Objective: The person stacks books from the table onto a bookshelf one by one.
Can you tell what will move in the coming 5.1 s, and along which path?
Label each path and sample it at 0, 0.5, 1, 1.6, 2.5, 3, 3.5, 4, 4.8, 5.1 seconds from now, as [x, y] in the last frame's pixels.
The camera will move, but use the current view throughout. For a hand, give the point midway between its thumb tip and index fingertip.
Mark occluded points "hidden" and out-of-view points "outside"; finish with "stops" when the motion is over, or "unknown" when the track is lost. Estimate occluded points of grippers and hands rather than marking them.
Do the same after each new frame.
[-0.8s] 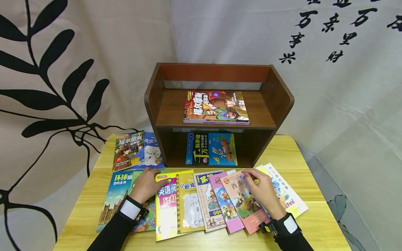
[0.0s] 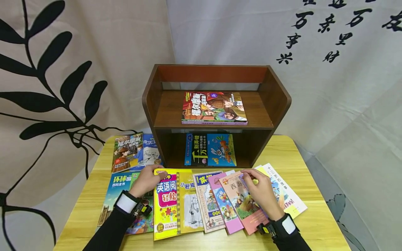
yellow book with magenta title panel: [171, 203] [159, 188] [168, 172] [195, 171] [210, 179] [207, 167] [203, 164] [204, 163] [208, 165] [208, 165]
left hand: [166, 172] [153, 155] [157, 152] [180, 155] [196, 159] [182, 152] [175, 156] [178, 157] [192, 168] [193, 168]
right hand: [244, 173] [242, 173] [234, 173] [216, 178] [233, 178] [247, 164] [231, 177] [230, 178] [231, 175] [231, 173]

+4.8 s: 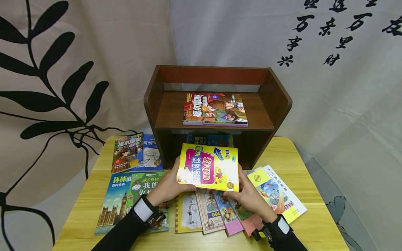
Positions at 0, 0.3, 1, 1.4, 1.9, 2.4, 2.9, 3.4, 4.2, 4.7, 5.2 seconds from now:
yellow book with magenta title panel: [209, 166] [209, 166] [210, 166] [210, 163] [210, 158] [211, 156] [211, 154] [210, 152] stops
left hand: [192, 169] [193, 169] [195, 172] [196, 172] [195, 167] [196, 165] [195, 163] [194, 161] [193, 161] [193, 161] [194, 169]
right hand: [232, 176] [232, 175] [229, 175] [228, 175] [229, 173] [231, 173] [230, 171] [230, 169] [230, 167] [231, 165] [233, 171]

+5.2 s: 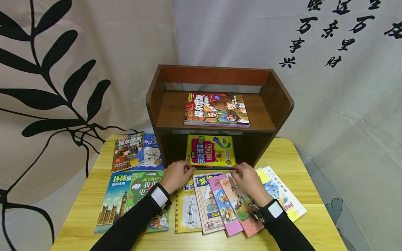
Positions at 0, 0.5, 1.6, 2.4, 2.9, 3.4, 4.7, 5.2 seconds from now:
yellow and white book with Ferris wheel picture: [278, 194] [278, 194] [274, 195] [263, 187] [232, 179] [222, 177] [215, 148] [216, 134]
left hand: [194, 169] [198, 182] [196, 184] [205, 177] [221, 169] [215, 164] [187, 146] [192, 139]
right hand: [233, 171] [237, 179] [275, 175] [269, 164] [238, 164] [237, 162] [243, 163] [249, 146]

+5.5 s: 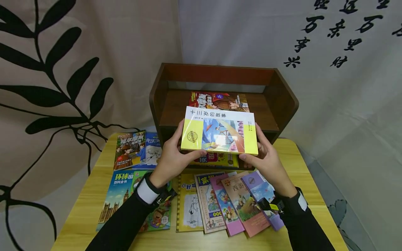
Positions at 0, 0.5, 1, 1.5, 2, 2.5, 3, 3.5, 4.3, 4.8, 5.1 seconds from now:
yellow and white book with Ferris wheel picture: [219, 130] [221, 127] [219, 120] [220, 114] [220, 110] [220, 107] stops
left hand: [195, 134] [198, 134] [198, 128] [199, 122] [200, 119] [200, 116] [201, 116] [200, 114] [174, 151] [137, 148] [124, 151]
right hand: [251, 139] [253, 137] [249, 132] [247, 126] [246, 122] [245, 119] [245, 117] [246, 118] [254, 156] [255, 168] [253, 171]

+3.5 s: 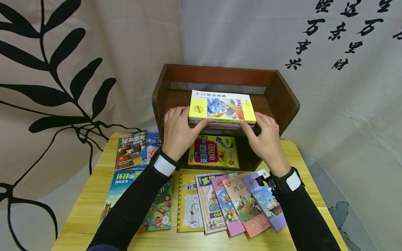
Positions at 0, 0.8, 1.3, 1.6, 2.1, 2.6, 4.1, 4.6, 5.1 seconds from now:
dark Sherlock Holmes cartoon book: [131, 150] [131, 150] [131, 150] [132, 149] [132, 150] [129, 141] [202, 164] [210, 168] [214, 172]
left hand: [202, 115] [176, 151] [138, 147] [126, 151] [126, 154] [120, 138] [192, 165] [182, 158] [195, 169]
right hand: [248, 119] [255, 156] [256, 168] [254, 172] [255, 173] [254, 174] [215, 182] [230, 175] [230, 172]

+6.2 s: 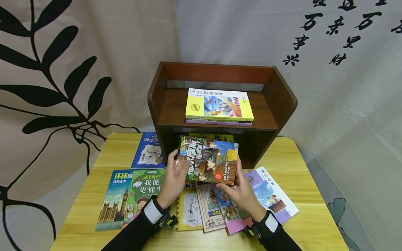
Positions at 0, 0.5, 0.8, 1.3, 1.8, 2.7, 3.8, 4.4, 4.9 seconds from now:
dark Sherlock Holmes cartoon book: [208, 160] [211, 159] [211, 163] [211, 163] [211, 163] [211, 158] [210, 152] stops
left hand: [185, 155] [193, 161] [194, 164] [194, 166] [195, 169] [195, 164] [195, 158] stops
right hand: [231, 171] [234, 167] [232, 168] [230, 167] [229, 170] [227, 165] [226, 159] [226, 158] [236, 162]

